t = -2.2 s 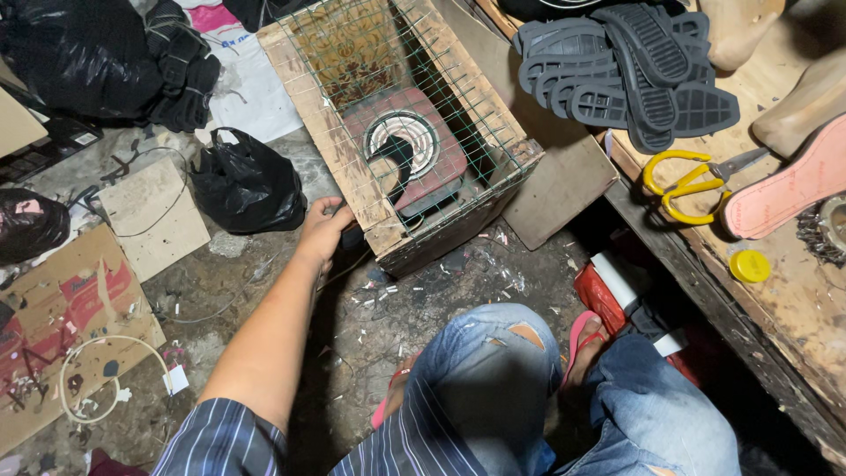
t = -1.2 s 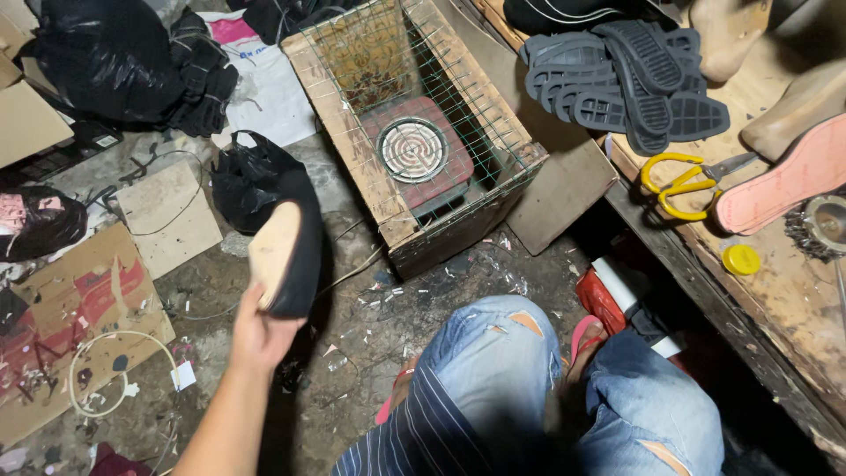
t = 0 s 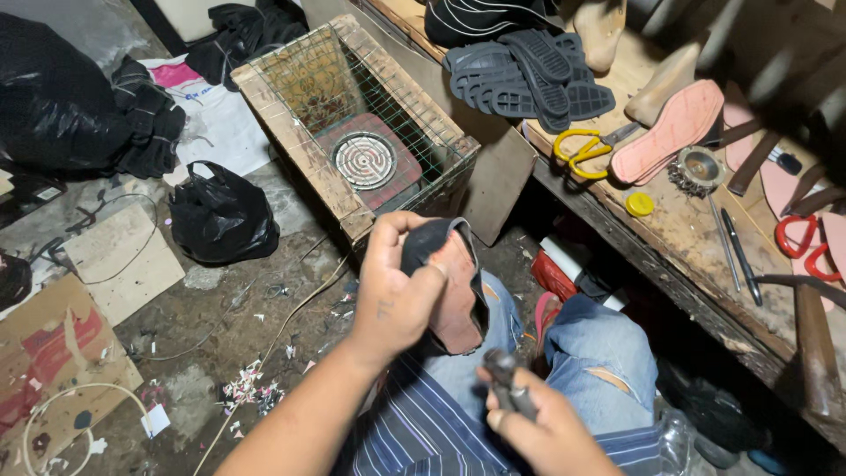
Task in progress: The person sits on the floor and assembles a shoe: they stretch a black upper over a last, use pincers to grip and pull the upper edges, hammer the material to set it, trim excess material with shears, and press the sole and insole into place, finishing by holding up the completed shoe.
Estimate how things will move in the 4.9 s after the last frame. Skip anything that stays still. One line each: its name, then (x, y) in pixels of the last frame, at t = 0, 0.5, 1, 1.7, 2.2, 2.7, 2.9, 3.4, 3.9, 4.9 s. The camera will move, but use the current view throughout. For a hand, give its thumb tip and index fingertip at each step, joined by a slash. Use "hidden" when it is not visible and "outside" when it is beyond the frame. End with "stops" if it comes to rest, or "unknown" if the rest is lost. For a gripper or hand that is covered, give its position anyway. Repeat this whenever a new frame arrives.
black shoe on a wooden last: (447, 284) (488, 320) (506, 348) (512, 307) (528, 301) (557, 299) (583, 306) (506, 271) (507, 299) (513, 283)
grey-handled metal pincers: (509, 390) (512, 385) (554, 411) (542, 352) (564, 326) (582, 331) (599, 335) (535, 305) (515, 356) (536, 323)
left hand: (437, 262)/(429, 221) (491, 326)/(507, 291) (523, 380)/(540, 336) (530, 327)/(538, 292) (522, 307)/(541, 267) (548, 315)/(570, 274) (563, 325)/(590, 284) (514, 290)/(525, 243) (506, 303)/(517, 272) (508, 291)/(517, 265)
right hand: (487, 409)/(475, 366) (531, 416)/(492, 380) (573, 448)/(525, 425) (529, 342)/(528, 328) (553, 351)/(545, 335) (592, 364)/(599, 303) (603, 371)/(607, 304) (523, 318)/(545, 287) (508, 395)/(525, 352) (525, 326)/(541, 303)

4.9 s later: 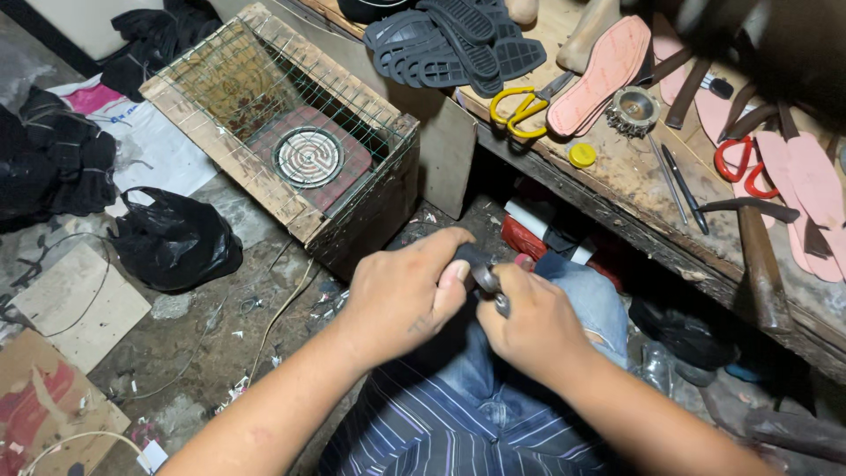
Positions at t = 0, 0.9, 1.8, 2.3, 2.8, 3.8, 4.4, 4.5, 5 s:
black shoe on a wooden last: (464, 259) (449, 274) (431, 273) (447, 286) (421, 276) (439, 292) (426, 280) (427, 282) (430, 263)
grey-handled metal pincers: (496, 294) (492, 317) (457, 327) (481, 323) (447, 326) (458, 348) (458, 341) (467, 342) (498, 295)
left hand: (460, 269)/(465, 240) (454, 281)/(455, 261) (435, 278)/(436, 260) (449, 295)/(445, 273) (421, 275)/(425, 259) (432, 297)/(437, 269) (424, 285)/(418, 266) (428, 289)/(422, 269) (435, 268)/(419, 256)
right hand: (486, 298)/(498, 273) (484, 342)/(483, 305) (456, 358)/(459, 343) (469, 331)/(483, 312) (448, 362)/(451, 347) (445, 368)/(451, 345) (452, 364)/(420, 361) (460, 358)/(425, 357) (460, 305)/(475, 287)

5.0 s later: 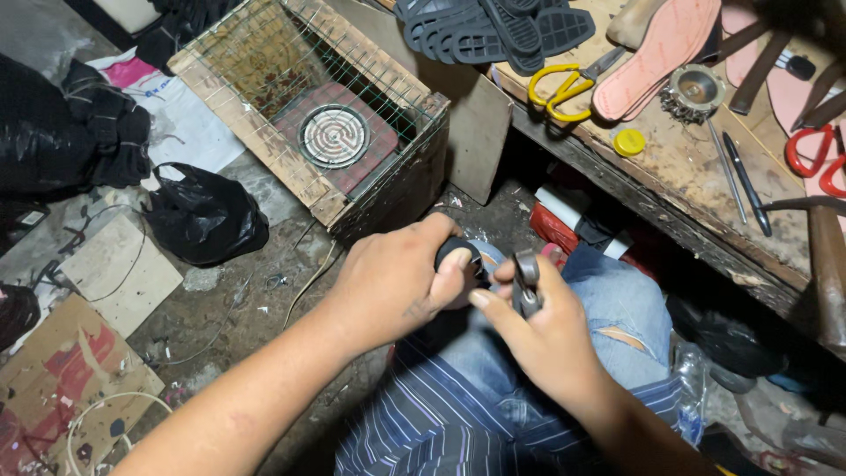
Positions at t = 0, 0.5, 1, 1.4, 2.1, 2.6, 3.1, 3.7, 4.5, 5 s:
black shoe on a wooden last: (456, 255) (460, 272) (487, 303) (464, 267) (523, 293) (522, 290) (520, 286) (510, 287) stops
grey-handled metal pincers: (526, 291) (507, 343) (528, 358) (494, 309) (512, 340) (517, 338) (523, 324) (488, 347) (494, 323) (490, 339)
left hand: (462, 262)/(444, 247) (461, 283)/(448, 257) (491, 325)/(473, 294) (476, 275)/(466, 248) (501, 289)/(509, 262) (498, 295)/(493, 270) (507, 291)/(504, 263) (481, 282)/(480, 264) (480, 289)/(492, 263) (477, 289)/(480, 264)
right hand: (486, 300)/(502, 281) (490, 333)/(478, 303) (502, 373)/(490, 351) (483, 303)/(496, 298) (499, 366)/(506, 338) (505, 366)/(501, 364) (514, 318)/(527, 314) (483, 364)/(470, 358) (493, 330)/(508, 314) (481, 367)/(480, 343)

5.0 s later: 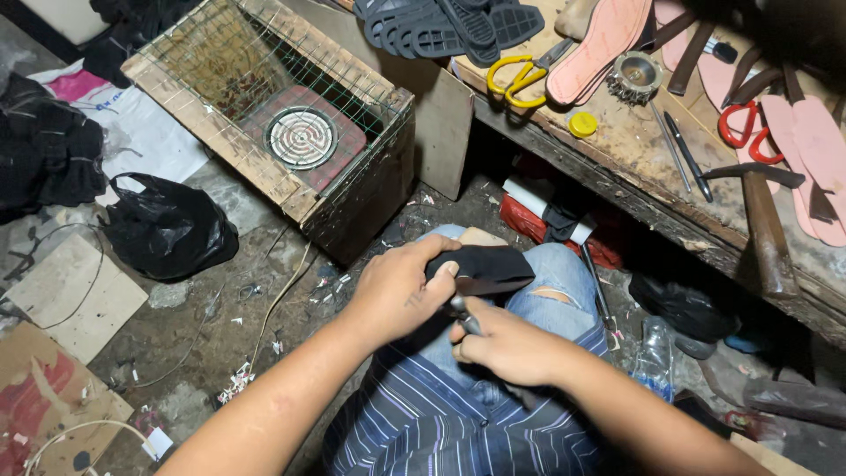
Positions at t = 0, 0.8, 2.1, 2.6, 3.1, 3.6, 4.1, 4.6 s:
grey-handled metal pincers: (468, 323) (467, 311) (485, 331) (476, 316) (466, 340) (475, 325) (452, 320) (469, 335)
left hand: (452, 272)/(454, 248) (450, 271)/(456, 246) (453, 283)/(458, 252) (455, 284)/(462, 257) (441, 271)/(445, 249) (447, 289)/(449, 262) (439, 281)/(440, 256) (441, 290)/(441, 260)
right hand: (461, 349)/(459, 328) (466, 331)/(480, 309) (475, 349)/(467, 344) (471, 319)/(483, 307) (458, 357)/(445, 344) (463, 330)/(461, 309) (458, 353)/(467, 313) (455, 351)/(439, 339)

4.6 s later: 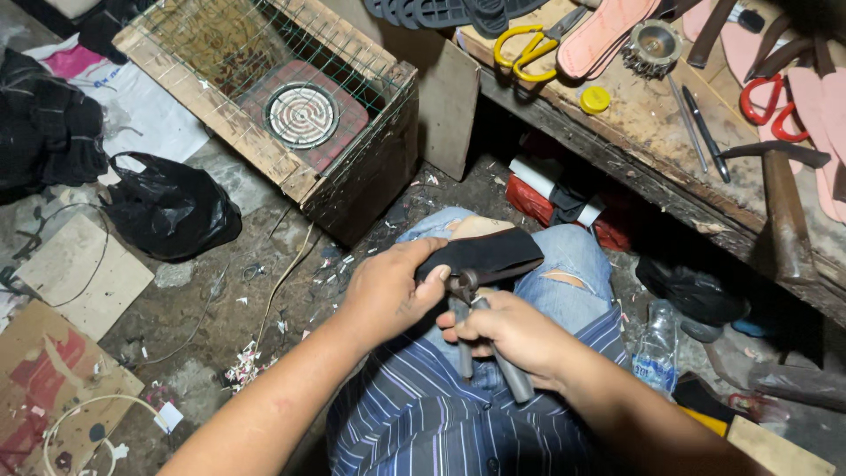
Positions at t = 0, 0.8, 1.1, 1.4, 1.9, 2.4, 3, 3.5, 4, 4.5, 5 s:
black shoe on a wooden last: (481, 254) (478, 255) (478, 256) (478, 255) (480, 256) (480, 254) (480, 254) (480, 256) (476, 258) (486, 276) (484, 277)
grey-handled metal pincers: (472, 317) (465, 326) (468, 325) (464, 310) (457, 311) (470, 309) (458, 299) (452, 300) (544, 377) (553, 370) (553, 370)
wooden-handled cobbler's hammer: (785, 202) (785, 202) (785, 202) (785, 202) (785, 202) (785, 202) (785, 202) (785, 202) (785, 202) (781, 197) (586, 287)
left hand: (443, 273)/(444, 242) (439, 274)/(436, 245) (439, 276)/(434, 246) (440, 283)/(433, 251) (441, 286)/(422, 272) (439, 282)/(422, 270) (439, 284)/(421, 272) (440, 284)/(414, 269) (434, 296)/(411, 274) (454, 267)/(445, 250) (453, 272)/(460, 256)
right hand: (457, 334)/(442, 321) (451, 342)/(437, 327) (459, 329)/(440, 317) (459, 313)/(461, 301) (453, 331)/(459, 320) (463, 340)/(454, 326) (470, 315)/(480, 307) (450, 329)/(461, 318) (557, 392)/(551, 341) (743, 246)/(794, 228) (582, 329)/(578, 319)

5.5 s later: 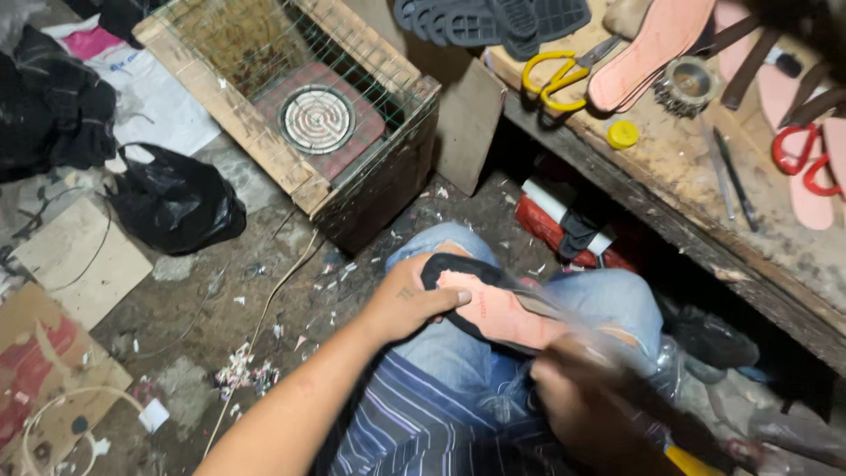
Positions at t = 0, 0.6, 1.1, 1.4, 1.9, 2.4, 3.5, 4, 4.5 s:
black shoe on a wooden last: (493, 304) (478, 298) (492, 302) (492, 303) (447, 266) (492, 268) (481, 300) (482, 375) (462, 242)
grey-handled metal pincers: (581, 421) (581, 421) (581, 421) (581, 421) (581, 421) (581, 421) (581, 421) (570, 411) (564, 405)
wooden-handled cobbler's hammer: (588, 357) (540, 316) (514, 308) (512, 316) (601, 310) (648, 312) (810, 254) stops
left hand: (468, 295)/(473, 280) (465, 290)/(468, 272) (460, 289)/(462, 265) (457, 282)/(460, 262) (448, 275)/(444, 237) (514, 291)/(505, 240) (435, 238)/(433, 183) (467, 279)/(500, 317) (437, 228)/(454, 210)
right hand: (523, 357)/(535, 336) (526, 355)/(543, 316) (531, 356)/(539, 345) (536, 368)/(550, 360) (600, 342)/(621, 274) (641, 349)/(672, 287) (652, 288)/(628, 283) (578, 384)/(573, 332) (593, 427)/(592, 400)

